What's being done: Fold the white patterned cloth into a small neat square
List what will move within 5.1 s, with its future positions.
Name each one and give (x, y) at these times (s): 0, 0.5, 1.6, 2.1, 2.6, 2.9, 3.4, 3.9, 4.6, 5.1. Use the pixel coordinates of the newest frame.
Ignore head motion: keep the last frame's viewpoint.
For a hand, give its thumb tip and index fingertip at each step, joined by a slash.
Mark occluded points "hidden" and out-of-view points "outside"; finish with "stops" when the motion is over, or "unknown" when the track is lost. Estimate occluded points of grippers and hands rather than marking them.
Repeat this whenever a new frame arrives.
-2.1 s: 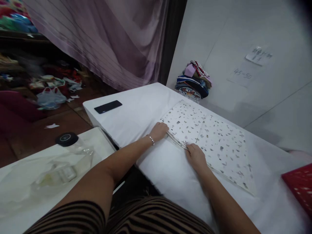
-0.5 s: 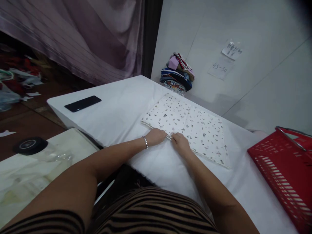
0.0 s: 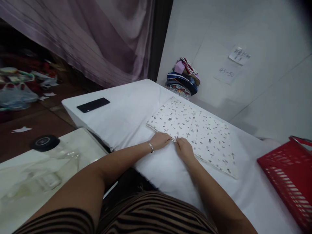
left hand: (169, 140)/(168, 142) (160, 136)/(162, 137) (157, 132)/(161, 130) (152, 127)/(154, 129) (149, 126)/(152, 127) (146, 126)/(153, 125) (156, 130)/(157, 131) (157, 129)/(157, 130) (157, 132)/(159, 132) (158, 131)/(158, 133)

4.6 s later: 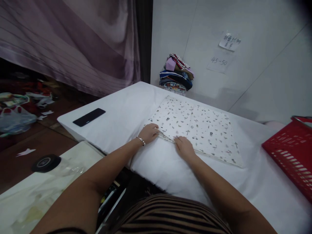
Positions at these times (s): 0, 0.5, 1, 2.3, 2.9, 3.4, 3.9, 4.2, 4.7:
white patterned cloth: (195, 126) (194, 126) (193, 125) (193, 125) (192, 125) (189, 121) (188, 119) stops
left hand: (157, 134)/(159, 134) (158, 133)/(158, 135) (158, 136)/(160, 134) (165, 137)/(165, 138) (168, 141)/(170, 137) (173, 141)/(175, 138) stops
right hand: (177, 143)/(174, 140) (177, 143)/(174, 140) (177, 143)/(174, 140) (177, 143)/(174, 140) (177, 143)/(174, 140) (176, 141)/(175, 138) (213, 150)/(210, 147) (248, 159)/(246, 162) (241, 157)/(242, 160)

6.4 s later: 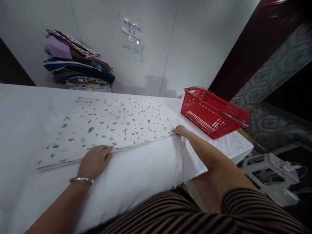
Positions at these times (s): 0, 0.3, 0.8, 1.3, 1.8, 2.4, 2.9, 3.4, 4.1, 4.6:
white patterned cloth: (115, 122) (115, 122) (116, 122) (118, 124) (121, 127) (122, 127) (128, 129) (130, 128) (131, 126) (127, 127)
left hand: (110, 153)/(112, 149) (110, 153)/(112, 150) (110, 153)/(112, 150) (114, 156)/(116, 154) (115, 159)/(119, 157) (113, 160)/(119, 156) (113, 162)/(118, 158) (108, 163)/(112, 161) (84, 169)/(90, 166) (48, 181)/(63, 173)
right hand: (172, 131)/(174, 134) (172, 132)/(175, 135) (171, 132)/(172, 132) (177, 131)/(176, 128) (180, 135)/(177, 131) (164, 131)/(164, 126) (166, 133)/(167, 127) (151, 136)/(149, 128) (143, 142)/(141, 135) (140, 142)/(138, 135)

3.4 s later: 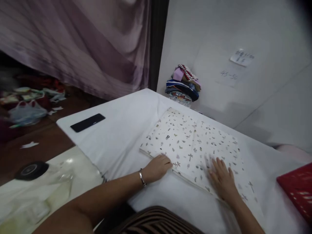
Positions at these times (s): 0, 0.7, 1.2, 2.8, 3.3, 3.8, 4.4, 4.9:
white patterned cloth: (195, 149) (197, 148) (194, 147) (192, 143) stops
left hand: (168, 168)/(170, 168) (155, 158)/(158, 158) (142, 150)/(147, 150) unknown
right hand: (212, 174)/(212, 162) (200, 172)/(200, 162) (198, 170)/(198, 160) (220, 137)/(226, 135) (218, 132)/(222, 131) (201, 124)/(203, 121) (189, 123)/(191, 120) (170, 115)/(173, 112)

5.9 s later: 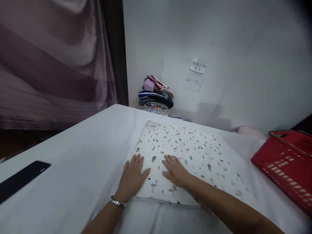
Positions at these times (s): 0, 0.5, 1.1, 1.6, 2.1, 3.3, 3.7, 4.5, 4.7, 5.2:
white patterned cloth: (181, 157) (181, 157) (181, 157) (191, 161) stops
left hand: (148, 169)/(144, 158) (148, 167)/(143, 155) (147, 161)/(143, 153) (174, 199)/(173, 195) (182, 200)/(182, 199) (191, 202)/(190, 202) (192, 204)/(191, 203) (191, 202)/(191, 203) (191, 201)/(190, 203) (190, 198)/(188, 202)
right hand: (164, 173)/(162, 160) (230, 213)/(224, 193) (249, 216)/(244, 199) (232, 214)/(223, 205) (202, 201)/(199, 200) (203, 201)/(199, 201) (203, 205)/(196, 198) (202, 205)/(195, 201) (200, 207)/(196, 202) (200, 203)/(195, 197)

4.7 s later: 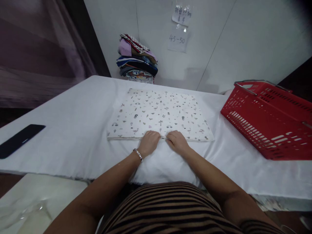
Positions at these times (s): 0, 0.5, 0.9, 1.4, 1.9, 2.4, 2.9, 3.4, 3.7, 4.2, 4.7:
white patterned cloth: (161, 114) (161, 114) (161, 114) (161, 114) (161, 114) (161, 114) (161, 114) (162, 114) (162, 116) stops
left hand: (160, 137)/(160, 139) (159, 136)/(159, 139) (160, 140)/(161, 138) (159, 139)/(159, 140) (159, 138)/(159, 139) (159, 137)/(159, 139) (162, 139)/(161, 141) (162, 140)/(161, 142) (162, 142)/(161, 142) (156, 137)/(157, 137) (137, 136)/(140, 136)
right hand: (167, 140)/(165, 139) (167, 138)/(165, 136) (169, 137)/(166, 137) (168, 140)/(165, 138) (170, 138)/(166, 136) (166, 136)/(165, 136) (166, 136)/(165, 135) (166, 143)/(164, 138) (166, 140)/(165, 138) (167, 140)/(165, 139) (163, 140)/(160, 135)

